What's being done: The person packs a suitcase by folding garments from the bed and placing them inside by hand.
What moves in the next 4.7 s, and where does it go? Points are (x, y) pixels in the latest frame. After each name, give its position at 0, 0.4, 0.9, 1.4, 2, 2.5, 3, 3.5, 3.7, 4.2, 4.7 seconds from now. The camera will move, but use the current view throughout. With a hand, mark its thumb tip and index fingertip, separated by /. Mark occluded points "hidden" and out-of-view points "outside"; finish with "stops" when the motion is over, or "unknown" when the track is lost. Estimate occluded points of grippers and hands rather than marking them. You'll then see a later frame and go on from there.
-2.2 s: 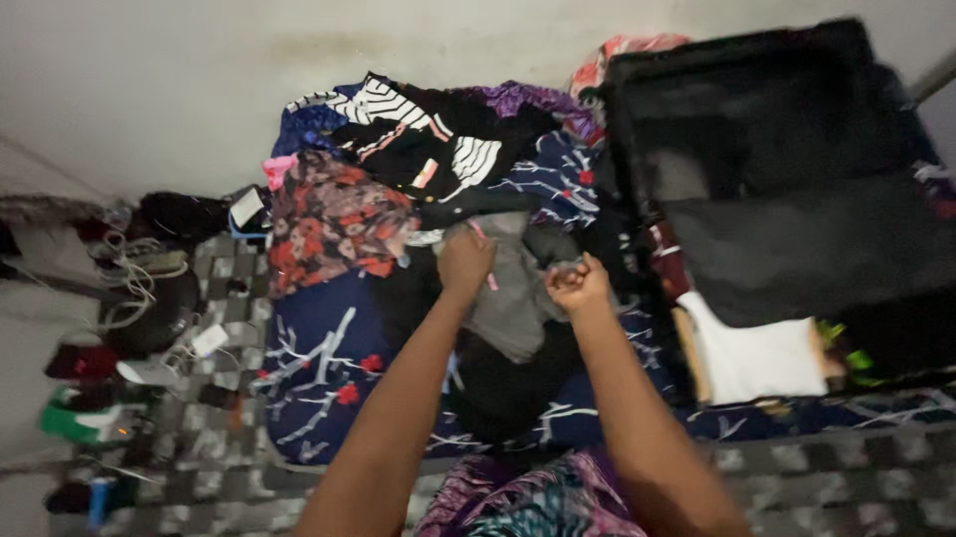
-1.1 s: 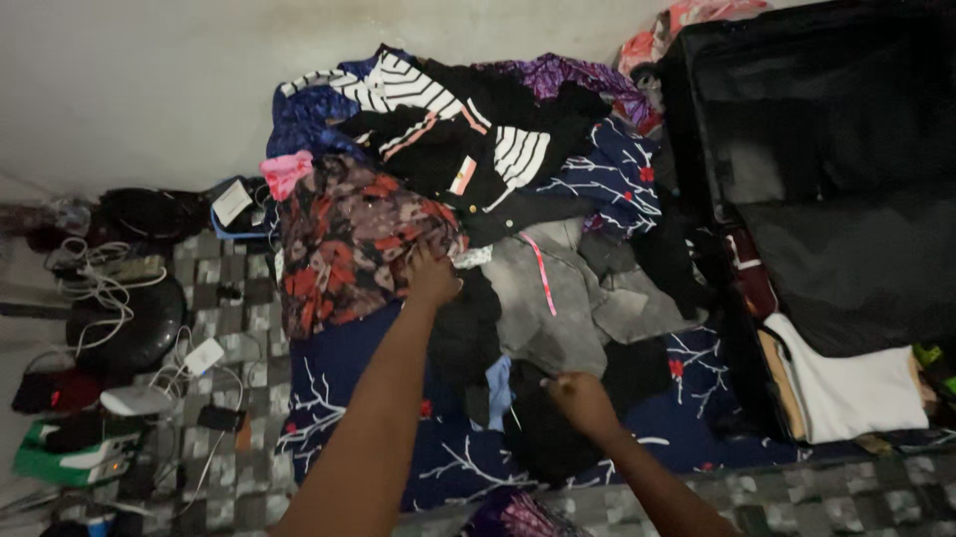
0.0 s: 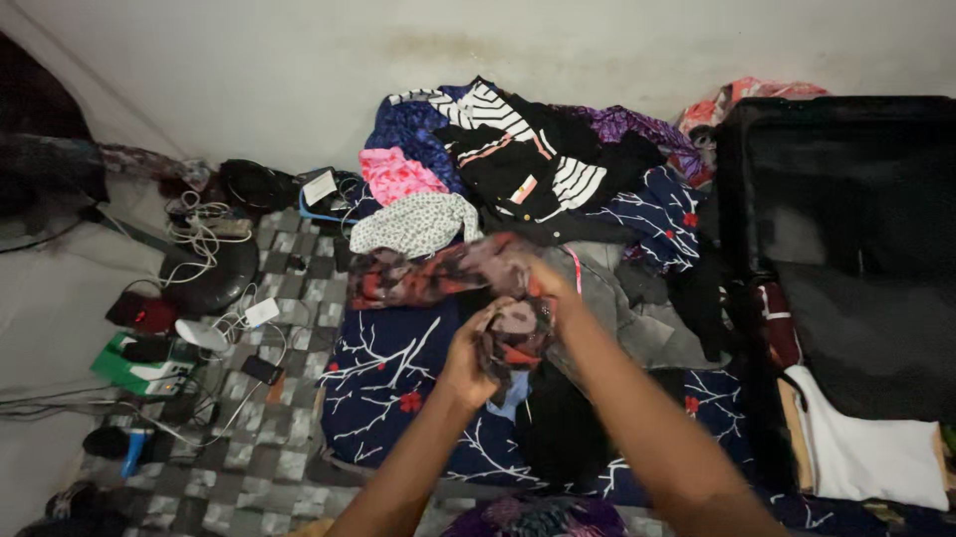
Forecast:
red and purple floral garment: (478, 291) (614, 351) (805, 491) (862, 471) outside outside outside outside outside (950, 518) outside
left hand: (487, 309)/(509, 305) (478, 314)/(516, 304) (672, 339)/(699, 335) (777, 457)/(788, 418) (791, 379)/(777, 344) (925, 404)/(906, 350) (879, 394)/(863, 301) (720, 256)/(713, 205) (666, 262)/(689, 220) (689, 267)/(696, 241) (808, 162)/(758, 170)
right hand: (510, 256)/(496, 267) (646, 332)/(629, 331) (845, 519)/(821, 477) (909, 362)/(848, 336) (955, 447)/outside outside outside outside outside outside outside

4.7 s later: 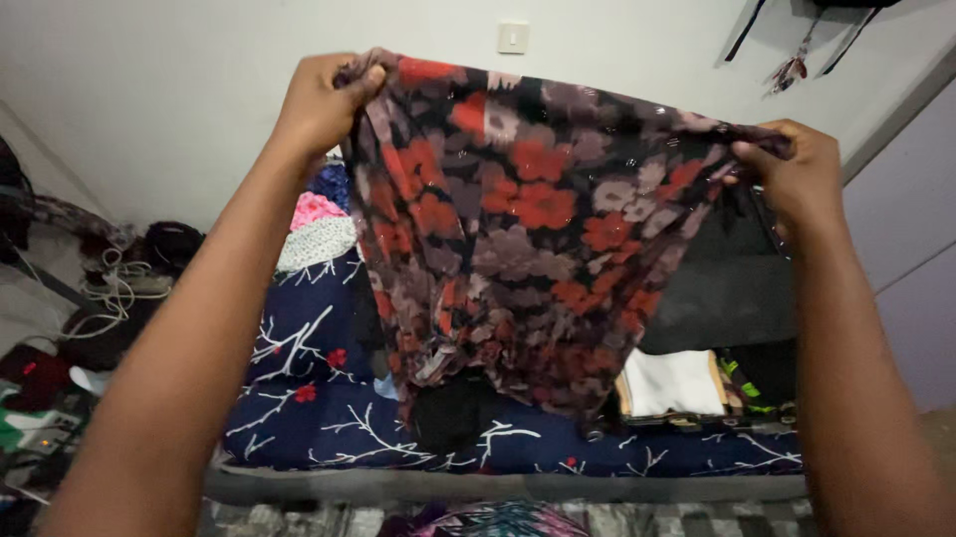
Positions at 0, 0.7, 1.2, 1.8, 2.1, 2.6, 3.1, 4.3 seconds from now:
red and purple floral garment: (523, 239) (450, 237) (544, 291) (552, 329) (564, 308) (562, 312) (514, 271) (600, 231)
left hand: (381, 73)/(371, 85) (331, 24)/(326, 47) (553, 102)/(534, 129) (613, 171)/(600, 136) (593, 152)/(597, 147) (566, 141)/(575, 136) (482, 95)/(488, 97) (546, 38)/(540, 65)
right hand: (734, 146)/(737, 137) (687, 136)/(681, 133) (614, 140)/(610, 137) (649, 172)/(622, 151) (649, 198)/(652, 158) (639, 224)/(650, 193) (641, 180)/(637, 167) (729, 64)/(714, 67)

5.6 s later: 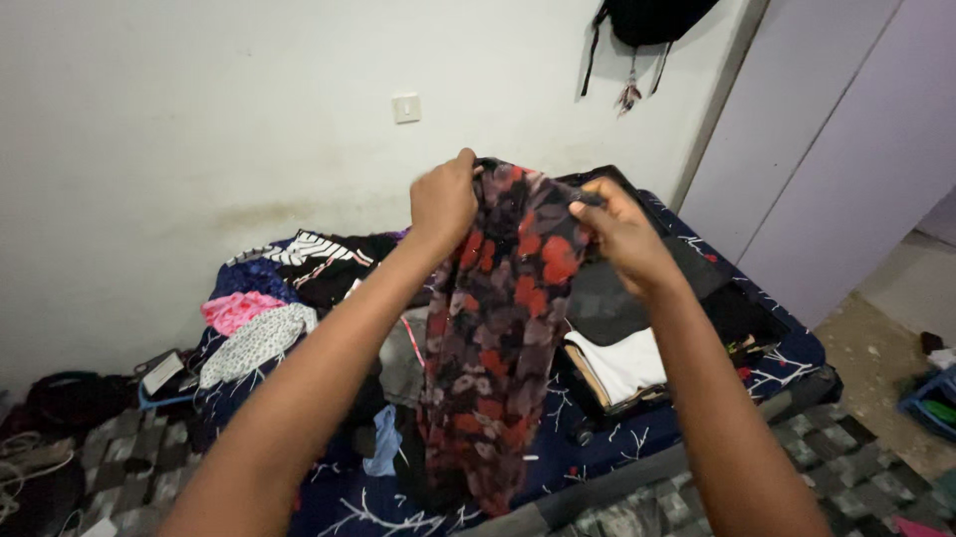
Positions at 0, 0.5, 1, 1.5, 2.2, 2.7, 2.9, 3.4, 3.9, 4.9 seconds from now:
red and purple floral garment: (496, 328) (532, 296) (589, 293) (605, 325) (524, 356) (495, 390) (516, 375) (543, 314) (530, 294) (443, 309)
left hand: (472, 169)/(467, 171) (536, 140)/(550, 137) (546, 187)/(566, 170) (563, 251)/(590, 253) (460, 271)/(476, 272) (463, 275)/(458, 249) (481, 312)/(480, 258) (492, 252)/(482, 240) (474, 185)/(464, 190) (490, 200)/(473, 146)
right hand: (574, 207)/(574, 207) (586, 207)/(574, 168) (630, 281)/(599, 255) (650, 225)/(632, 229) (563, 290)/(559, 274) (543, 295)/(540, 253) (558, 309)/(544, 263) (587, 254)/(597, 221) (594, 194)/(597, 183) (497, 141)/(493, 153)

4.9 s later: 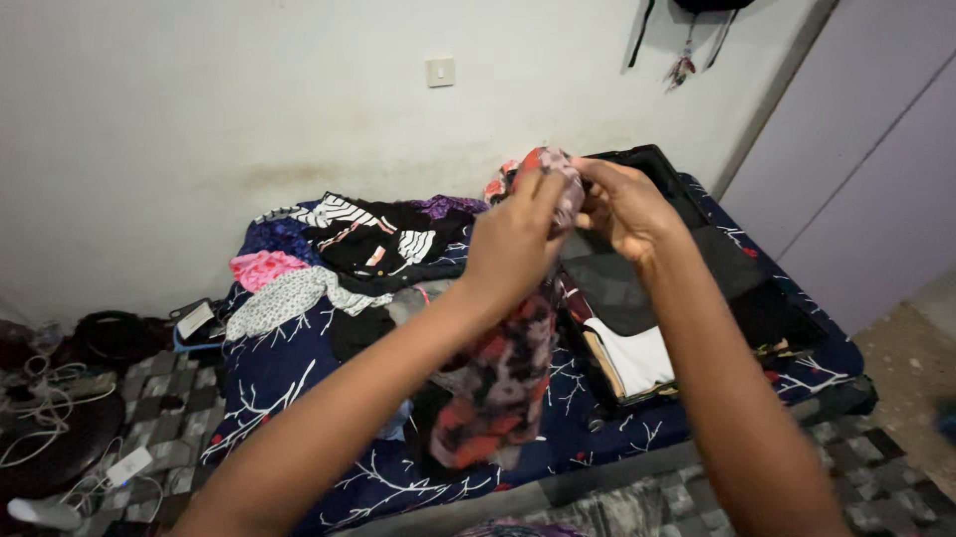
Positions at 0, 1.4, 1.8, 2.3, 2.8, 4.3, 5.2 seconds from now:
red and purple floral garment: (508, 328) (702, 334) (652, 298) (659, 313) (578, 309) (597, 312) (702, 319)
left hand: (571, 227)/(561, 173) (683, 264)/(694, 269) (648, 253)/(660, 253) (642, 275)/(674, 274) (594, 299)/(597, 287) (506, 267)/(547, 279) (631, 287)/(666, 288)
right hand: (578, 159)/(570, 168) (724, 158)/(719, 130) (793, 331)/(746, 326) (631, 323)/(605, 310) (534, 337)/(563, 305) (560, 327)/(572, 296) (810, 302)/(751, 302)

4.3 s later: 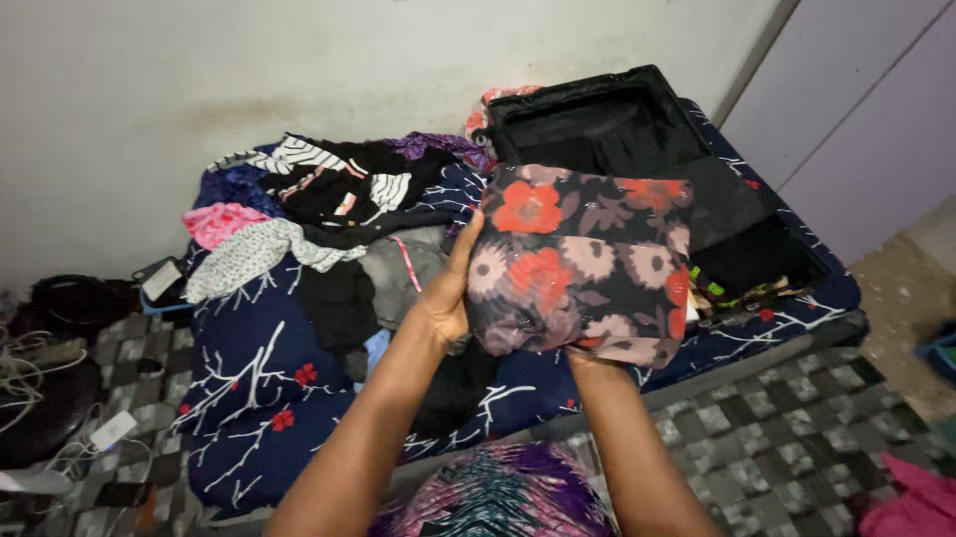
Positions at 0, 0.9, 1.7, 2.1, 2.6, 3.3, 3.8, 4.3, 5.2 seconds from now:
red and purple floral garment: (580, 265) (693, 270) (699, 230) (675, 225) (706, 220) (834, 170) (760, 233) (710, 179) (613, 146)
left hand: (478, 218)/(526, 230) (618, 239)/(656, 239) (660, 179)/(685, 195) (631, 167)/(657, 185) (659, 174)/(682, 189) (774, 145)/(794, 153) (728, 195)/(738, 204) (672, 155)/(685, 164) (583, 128)/(596, 140)
right hand: (540, 279)/(554, 246) (806, 251)/(742, 250) (775, 232)/(732, 234) (726, 234)/(708, 236) (760, 226)/(744, 223) (882, 157)/(848, 170) (793, 224)/(771, 228) (745, 167)/(724, 176) (641, 133)/(630, 143)

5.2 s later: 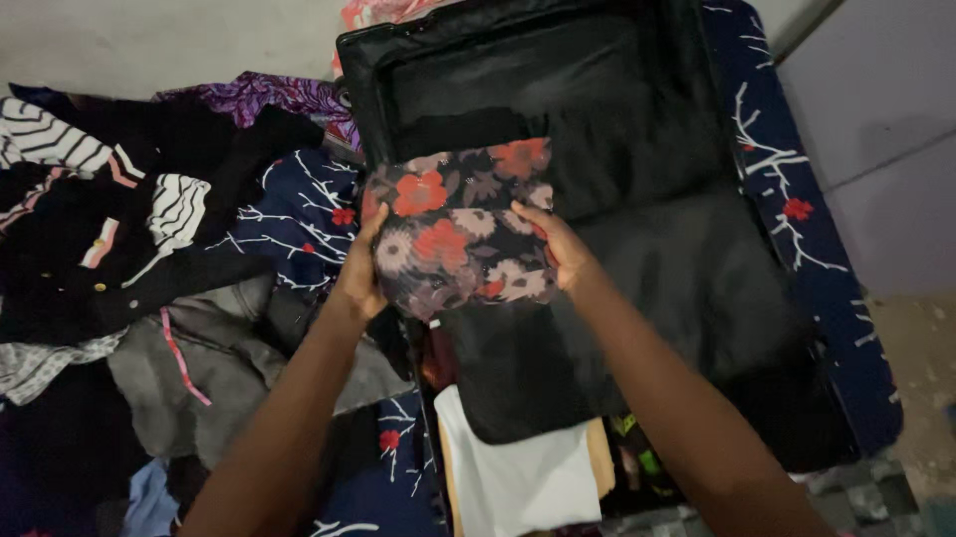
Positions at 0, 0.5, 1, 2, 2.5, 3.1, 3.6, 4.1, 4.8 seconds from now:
red and purple floral garment: (463, 227) (499, 159) (468, 150) (428, 159) stops
left hand: (385, 209)/(427, 215) (430, 152)/(447, 156) (436, 166)/(403, 128) (443, 312)/(427, 296) (278, 445)/(274, 451) outside outside outside outside
right hand: (520, 207)/(505, 213) (542, 133)/(536, 136) (514, 150)/(525, 122) (482, 307)/(492, 279) (342, 527)/(403, 531) outside outside outside outside

